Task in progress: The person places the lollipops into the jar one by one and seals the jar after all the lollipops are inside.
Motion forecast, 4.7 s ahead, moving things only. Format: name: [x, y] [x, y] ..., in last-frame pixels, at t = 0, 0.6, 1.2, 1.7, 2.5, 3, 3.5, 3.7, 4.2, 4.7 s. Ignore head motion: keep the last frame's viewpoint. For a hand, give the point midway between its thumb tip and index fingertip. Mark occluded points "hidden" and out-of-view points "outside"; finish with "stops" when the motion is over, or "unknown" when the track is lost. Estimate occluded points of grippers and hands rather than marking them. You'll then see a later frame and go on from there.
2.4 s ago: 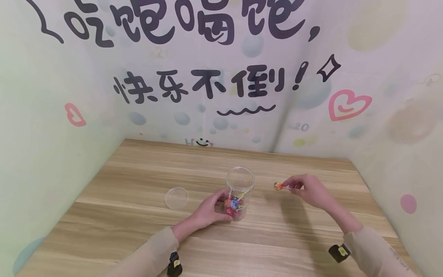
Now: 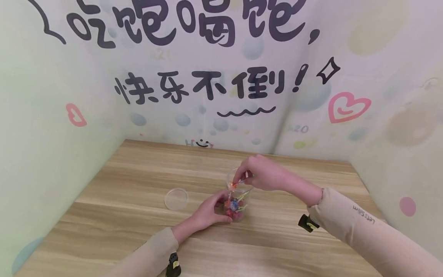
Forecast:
orange-wrapped lollipop: [235, 185] [235, 186] [234, 187] [228, 201] stops
left hand: [232, 206] [232, 205] [232, 208] [232, 207] [231, 206] [230, 206] [216, 194] [205, 188] [179, 187] [175, 196]
right hand: [239, 182] [239, 182] [238, 183] [236, 178] [253, 166] [261, 174] [256, 185] [252, 191] [240, 200] [237, 210]

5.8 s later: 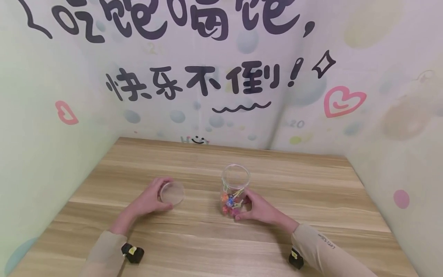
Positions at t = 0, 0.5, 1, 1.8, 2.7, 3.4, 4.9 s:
clear round plastic jar lid: [172, 193] [178, 181] [186, 175] [215, 159] [236, 174] stops
left hand: [173, 194] [179, 181] [189, 172] [218, 161] [238, 173] [238, 175] [235, 176]

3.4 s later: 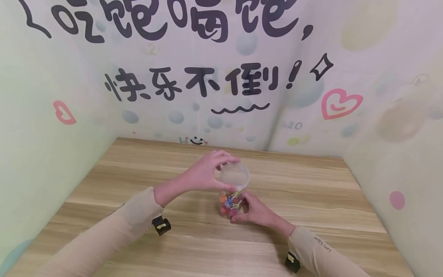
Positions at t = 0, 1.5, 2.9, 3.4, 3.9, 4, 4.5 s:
left hand: [237, 175] [234, 176] [229, 175] stops

